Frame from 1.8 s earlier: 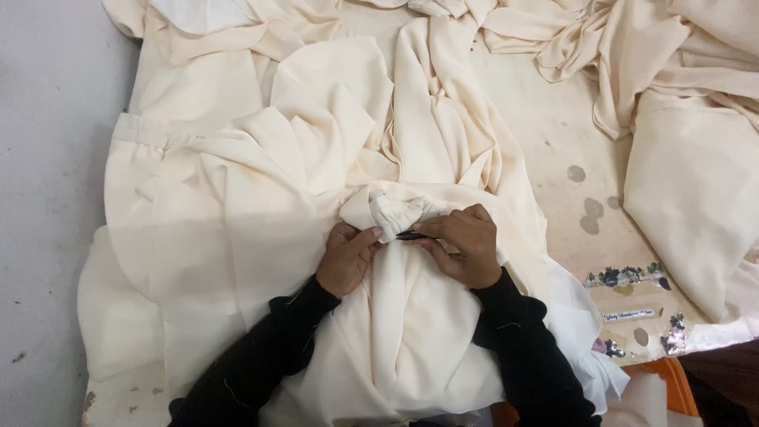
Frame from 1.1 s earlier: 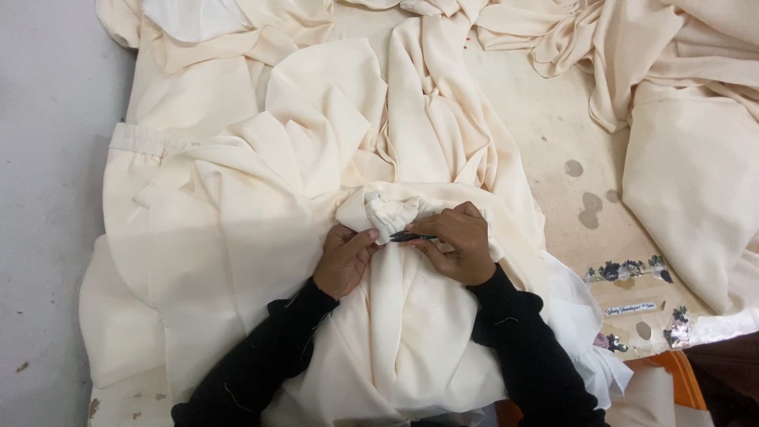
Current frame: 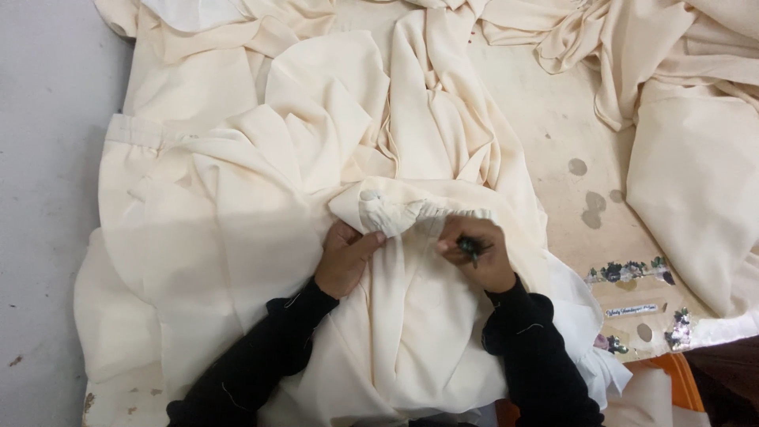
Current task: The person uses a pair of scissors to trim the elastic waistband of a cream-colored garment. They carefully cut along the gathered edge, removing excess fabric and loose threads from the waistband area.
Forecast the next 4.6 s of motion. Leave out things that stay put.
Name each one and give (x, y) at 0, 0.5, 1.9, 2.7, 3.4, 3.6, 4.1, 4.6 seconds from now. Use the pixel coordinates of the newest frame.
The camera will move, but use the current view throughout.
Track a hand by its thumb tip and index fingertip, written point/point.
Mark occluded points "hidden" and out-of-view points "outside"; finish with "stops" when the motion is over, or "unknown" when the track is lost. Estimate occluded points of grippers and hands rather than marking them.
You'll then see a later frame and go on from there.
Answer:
small thread snips with teal handle: (470, 247) (438, 243) (478, 254) (430, 292) (442, 257) (426, 263) (420, 268) (416, 267)
cream garment with elastic waistband: (398, 293) (404, 299) (411, 337) (406, 311) stops
left hand: (386, 234)/(385, 212) (374, 220)/(371, 221) (400, 284)/(378, 229) (391, 269)/(379, 240) (381, 264)/(363, 247) (379, 263)/(361, 244) (382, 274)/(367, 252) (381, 272)/(364, 253)
right hand: (434, 247)/(442, 254) (437, 215)/(436, 210) (445, 239)/(427, 239) (404, 272)/(402, 257) (438, 262)/(436, 245) (425, 263)/(421, 252) (420, 268)/(418, 257) (419, 268)/(417, 257)

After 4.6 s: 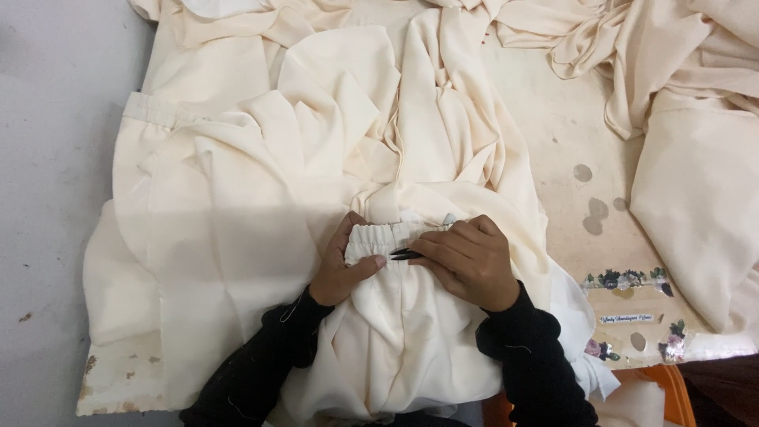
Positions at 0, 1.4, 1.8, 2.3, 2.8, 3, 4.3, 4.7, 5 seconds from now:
small thread snips with teal handle: (410, 254) (409, 260) (436, 281) (421, 278) (413, 278) (465, 262) (410, 245) stops
left hand: (378, 259)/(362, 240) (382, 253)/(366, 232) (378, 242)/(362, 219) (393, 268)/(383, 226) (394, 259)/(382, 218) (394, 258)/(381, 216) (397, 261)/(377, 217) stops
right hand: (413, 255)/(412, 244) (407, 261)/(406, 252) (427, 289)/(405, 270) (400, 254)/(399, 256) (407, 245)/(406, 247) (438, 241)/(432, 242) (414, 245)/(411, 239) stops

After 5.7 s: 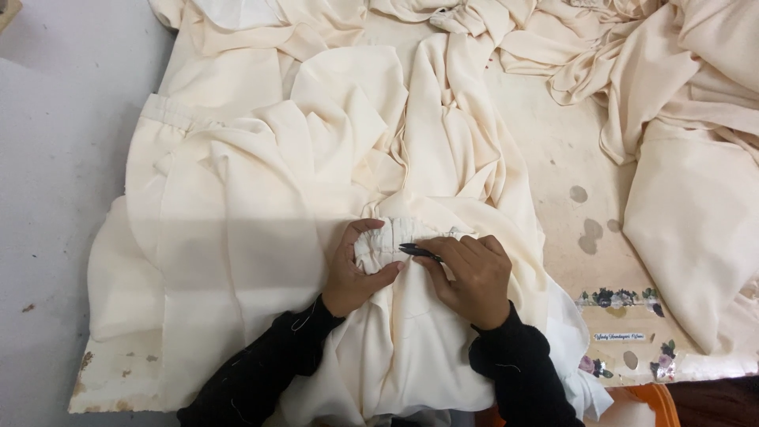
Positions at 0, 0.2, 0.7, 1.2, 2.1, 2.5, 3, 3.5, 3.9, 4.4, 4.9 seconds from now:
small thread snips with teal handle: (421, 250) (422, 248) (430, 248) (422, 255) (451, 247) (431, 249) (430, 239) (424, 249) (419, 253) (428, 250) (428, 248)
right hand: (419, 252)/(419, 245) (420, 247)/(421, 240) (424, 248)/(425, 241) (420, 257)/(419, 248) (438, 261)/(442, 234) (430, 250)/(429, 241) (433, 240)/(431, 233) (421, 249)/(418, 241) (415, 256)/(417, 245) (418, 253)/(424, 241) (422, 251)/(425, 240)

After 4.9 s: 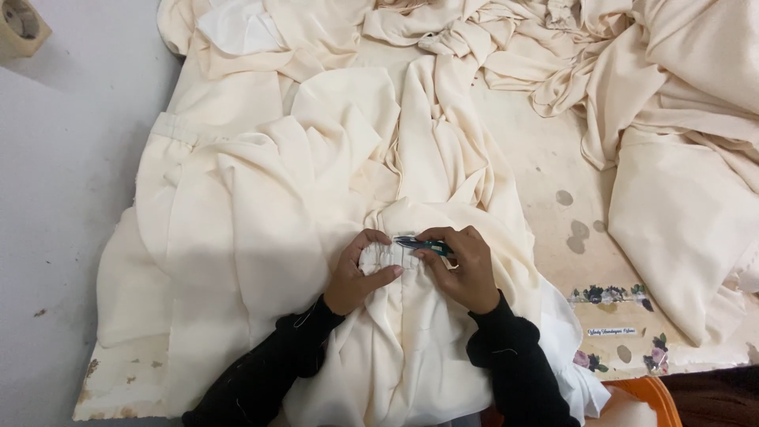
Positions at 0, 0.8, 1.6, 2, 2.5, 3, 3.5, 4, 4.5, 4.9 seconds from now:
small thread snips with teal handle: (423, 244) (427, 243) (442, 245) (433, 245) (446, 249) (473, 238) (441, 262) (418, 287) (426, 262) (416, 264)
cream garment with elastic waistband: (400, 308) (401, 307) (401, 306) (403, 305) (408, 314) (411, 316) (424, 311) (410, 312) stops
left hand: (398, 269)/(387, 244) (400, 272)/(388, 248) (397, 267)/(384, 247) (398, 268)/(385, 252) (403, 272)/(379, 227) (401, 270)/(386, 244) (423, 321)/(392, 332) (392, 258)/(389, 277) (414, 263)/(392, 288) (420, 269)/(388, 295)
right hand: (418, 247)/(420, 237) (417, 244)/(418, 234) (427, 249)/(436, 230) (433, 246)/(435, 241) (412, 260)/(421, 247) (456, 224)/(449, 228) (456, 241)/(438, 245) (400, 288)/(406, 274) (420, 266)/(424, 253) (418, 266)/(418, 259)

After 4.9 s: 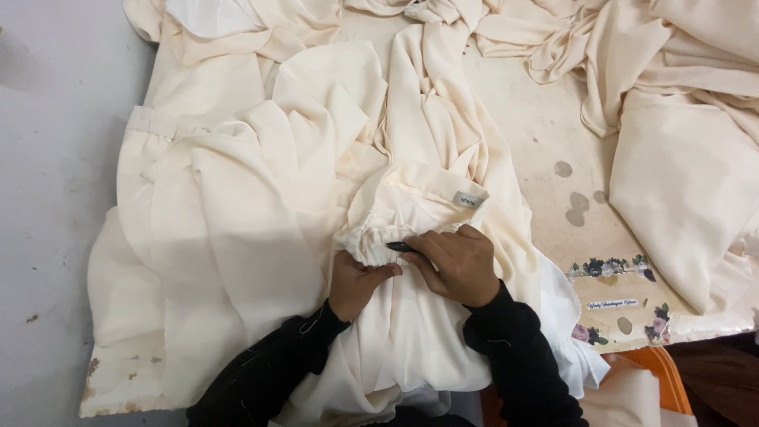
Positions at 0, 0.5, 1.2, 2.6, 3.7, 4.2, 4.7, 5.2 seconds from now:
small thread snips with teal handle: (407, 248) (415, 256) (414, 258) (419, 241) (409, 253) (421, 239) (419, 240) (428, 246)
left hand: (411, 253)/(379, 281) (370, 251)/(367, 285) (373, 260)/(388, 270) (370, 235)/(364, 275) (382, 252)/(401, 242) (369, 249)/(378, 222) (383, 255)/(385, 228) (395, 244)/(399, 271)
right hand: (409, 250)/(409, 243) (412, 258)/(415, 249) (412, 263)/(416, 251) (413, 245)/(418, 231) (408, 243)/(403, 237) (414, 246)/(419, 228) (411, 242)/(415, 230) (408, 243)/(405, 230)

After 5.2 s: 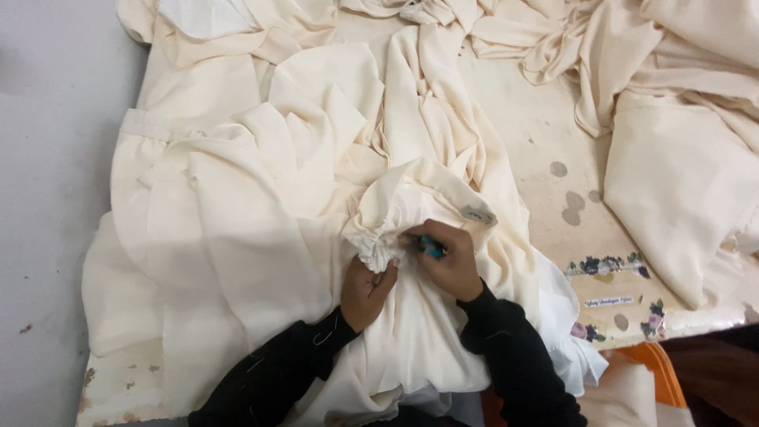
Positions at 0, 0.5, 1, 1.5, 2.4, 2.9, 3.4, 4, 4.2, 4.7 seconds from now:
small thread snips with teal handle: (429, 247) (438, 234) (419, 241) (426, 249) (424, 241) (423, 242) (447, 241) (469, 227) (434, 240) (428, 245)
left hand: (398, 246)/(401, 272) (382, 252)/(384, 228) (381, 253)/(386, 229) (403, 257)/(396, 259) (393, 260)/(376, 292) (387, 260)/(381, 284) (393, 263)/(385, 294) (385, 255)/(376, 290) (387, 242)/(381, 280) (390, 242)/(381, 283)
right hand: (410, 245)/(406, 232) (421, 238)/(434, 222) (410, 245)/(416, 233) (407, 244)/(411, 230) (414, 240)/(422, 235) (414, 241)/(419, 234) (431, 238)/(422, 229) (449, 216)/(448, 215) (412, 241)/(426, 238) (408, 237)/(421, 250)

